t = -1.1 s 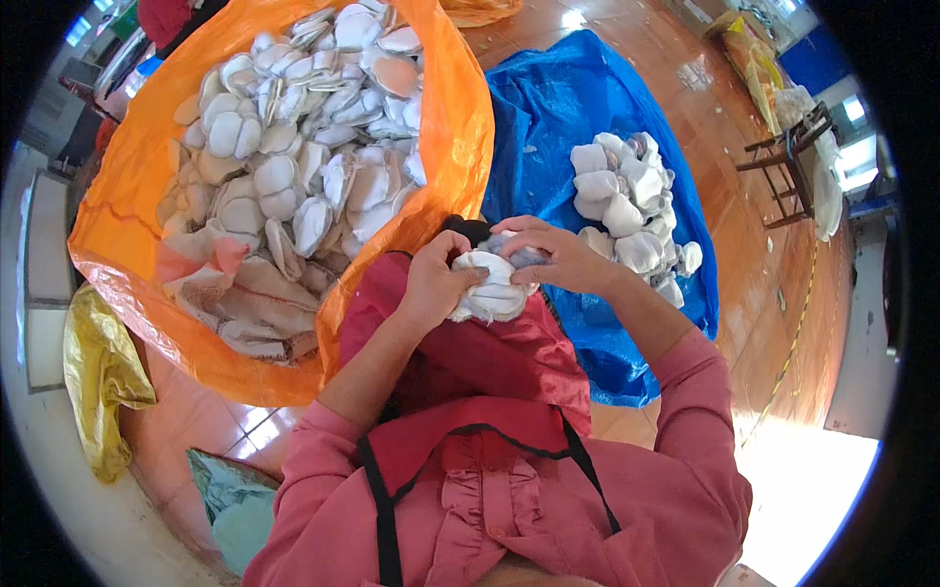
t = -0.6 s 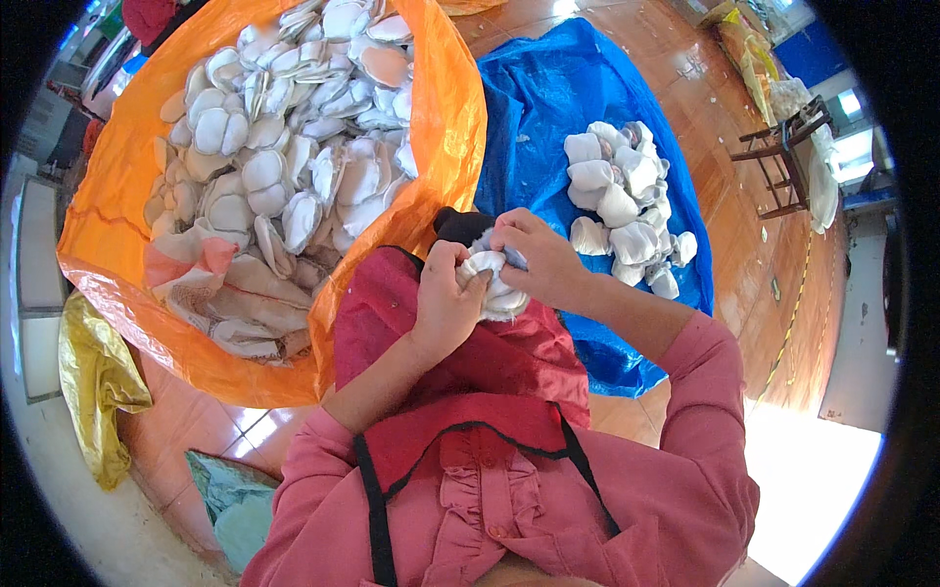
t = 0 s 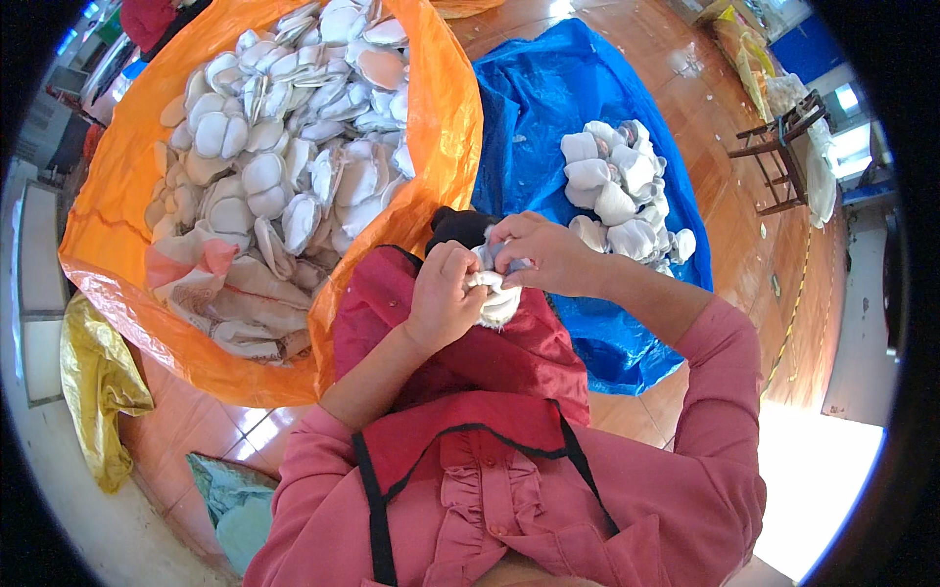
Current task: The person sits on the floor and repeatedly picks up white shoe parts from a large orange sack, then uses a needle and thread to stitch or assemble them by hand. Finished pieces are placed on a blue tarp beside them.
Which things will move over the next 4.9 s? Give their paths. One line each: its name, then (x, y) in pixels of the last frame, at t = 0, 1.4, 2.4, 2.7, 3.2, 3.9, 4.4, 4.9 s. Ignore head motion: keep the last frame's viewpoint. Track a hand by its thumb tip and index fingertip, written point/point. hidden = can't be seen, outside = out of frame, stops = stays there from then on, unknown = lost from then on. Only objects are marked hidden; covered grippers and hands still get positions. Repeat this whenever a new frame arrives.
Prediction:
left hand: (479, 281)/(471, 267) (490, 293)/(476, 269) (473, 298)/(463, 283) (475, 285)/(461, 273) (464, 251)/(454, 246) (463, 242)/(459, 235) (474, 245)/(468, 236) (453, 255)/(444, 246)
right hand: (511, 288)/(507, 274) (510, 284)/(509, 269) (491, 291)/(496, 280) (491, 287)/(492, 275) (474, 247)/(472, 234) (474, 240)/(468, 227) (482, 239)/(482, 226) (471, 237)/(463, 228)

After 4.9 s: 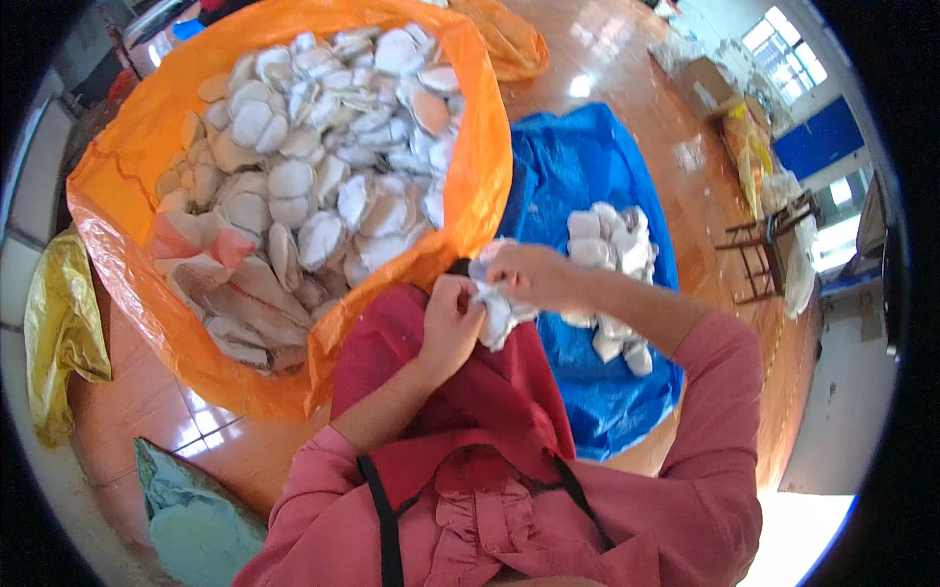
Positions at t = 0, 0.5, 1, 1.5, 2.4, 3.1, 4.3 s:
left hand: (476, 303)/(471, 294) (472, 310)/(471, 298) (494, 321)/(491, 302) (492, 314)/(483, 303) (484, 328)/(480, 313) (492, 318)/(484, 311) (494, 318)/(491, 302)
right hand: (502, 290)/(495, 281) (527, 288)/(517, 281) (520, 302)/(516, 292) (526, 302)/(520, 293) (503, 310)/(505, 298) (503, 301)/(504, 290) (507, 308)/(510, 293)

